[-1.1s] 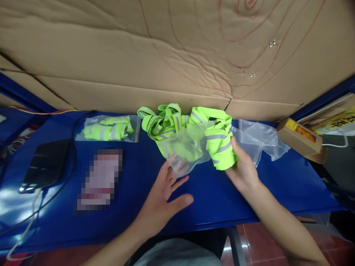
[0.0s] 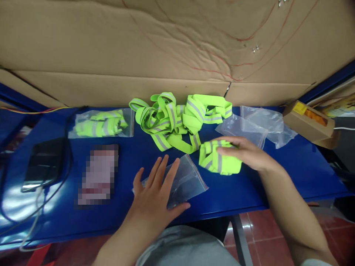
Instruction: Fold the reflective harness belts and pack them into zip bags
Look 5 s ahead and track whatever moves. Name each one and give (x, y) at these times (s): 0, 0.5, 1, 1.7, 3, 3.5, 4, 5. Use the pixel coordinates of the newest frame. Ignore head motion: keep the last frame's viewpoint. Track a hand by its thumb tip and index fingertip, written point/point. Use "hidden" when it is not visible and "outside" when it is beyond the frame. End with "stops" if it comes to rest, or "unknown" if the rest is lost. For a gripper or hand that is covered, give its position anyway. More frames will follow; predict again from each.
neon reflective harness belt: (220, 157) (205, 172) (196, 167) (194, 179) (167, 182) (168, 179) (171, 184) (179, 194)
clear zip bag: (180, 181) (166, 181) (175, 170) (198, 170) (168, 174) (170, 171) (173, 174) (178, 186)
left hand: (184, 195)/(180, 161) (195, 193)/(192, 161) (206, 178)/(196, 147) (215, 191)/(211, 139) (171, 144)/(177, 148) (167, 143)/(172, 144) (169, 146)/(176, 146) (181, 156)/(190, 156)
right hand: (217, 151)/(211, 143) (200, 172)/(200, 157) (203, 159)/(194, 151) (204, 180)/(190, 174) (197, 159)/(199, 159) (198, 154)/(201, 158) (199, 158)/(204, 162) (197, 170)/(200, 169)

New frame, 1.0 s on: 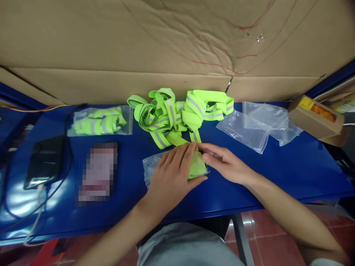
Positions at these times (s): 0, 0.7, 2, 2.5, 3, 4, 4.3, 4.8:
neon reflective harness belt: (195, 165) (193, 177) (165, 180) (167, 178) (170, 182) (177, 193) (179, 197) (181, 203)
clear zip bag: (173, 168) (197, 169) (166, 172) (168, 169) (171, 173) (176, 184) (179, 188) (181, 194)
left hand: (206, 176)/(195, 145) (215, 190)/(210, 136) (169, 142)/(176, 146) (165, 140)/(171, 142) (167, 144)/(175, 144) (180, 153)/(189, 154) (184, 157)/(193, 156) (189, 164)/(197, 154)
right hand: (202, 157)/(194, 149) (203, 179)/(189, 173) (197, 157)/(199, 156) (197, 152)/(201, 155) (198, 156)/(203, 160) (197, 168)/(200, 167) (194, 169)/(199, 169) (193, 171)/(197, 171)

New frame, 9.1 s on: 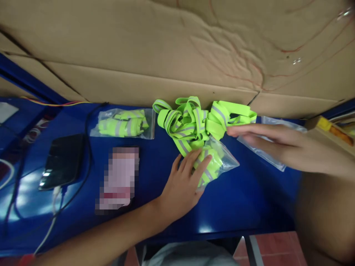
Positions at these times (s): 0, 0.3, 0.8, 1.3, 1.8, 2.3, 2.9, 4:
neon reflective harness belt: (206, 163) (206, 165) (207, 162) (115, 113) (106, 107) stops
clear zip bag: (214, 160) (212, 162) (219, 163) (121, 111) (110, 107) stops
left hand: (198, 182)/(212, 159) (191, 178)/(214, 162) (178, 172)/(207, 162) (107, 120)/(107, 103) (200, 195)/(212, 183) (218, 202)/(220, 189) (215, 201)/(220, 188) (215, 201)/(220, 188)
right hand: (235, 139)/(228, 131) (219, 155)/(218, 133) (239, 135)/(230, 134) (227, 141)/(221, 142) (249, 135)/(247, 128) (209, 162)/(206, 143) (178, 134)/(188, 104) (150, 151)/(156, 117)

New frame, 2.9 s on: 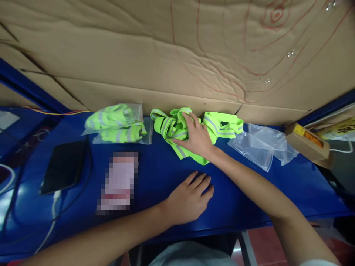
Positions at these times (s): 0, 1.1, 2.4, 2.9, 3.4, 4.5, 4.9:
neon reflective harness belt: (175, 126) (171, 129) (211, 179) (185, 195) (210, 200) (207, 184) (203, 176)
left hand: (208, 200)/(213, 188) (208, 200)/(212, 188) (189, 163)/(177, 144) (137, 200)/(129, 178) (177, 213)/(182, 194) (196, 180)/(197, 171) (191, 174)/(193, 166)
right hand: (173, 140)/(182, 113) (148, 156)/(153, 125) (246, 188)/(241, 173) (243, 200)/(243, 172) (264, 194)/(262, 180) (221, 172)/(220, 179) (220, 183)/(215, 175)

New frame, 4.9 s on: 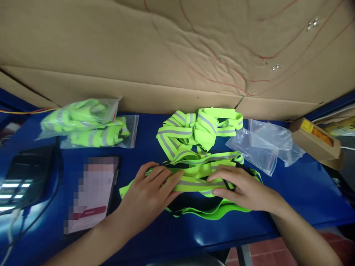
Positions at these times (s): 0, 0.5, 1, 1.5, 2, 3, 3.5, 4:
neon reflective harness belt: (195, 185) (201, 189) (205, 191) (202, 209) (198, 207) (205, 205) (197, 201) (187, 187)
left hand: (180, 186)/(183, 175) (186, 202)/(191, 188) (198, 214)/(212, 215) (208, 184)/(226, 173) (205, 174)/(211, 171) (204, 181)/(210, 172) (192, 173)/(194, 164) outside/(60, 102)
right hand: (214, 197)/(209, 185) (245, 167)/(246, 162) (231, 172)/(234, 154) (220, 183)/(219, 162) (216, 178)/(213, 161) (213, 191)/(209, 171) (218, 189)/(212, 162) (294, 143)/(276, 129)

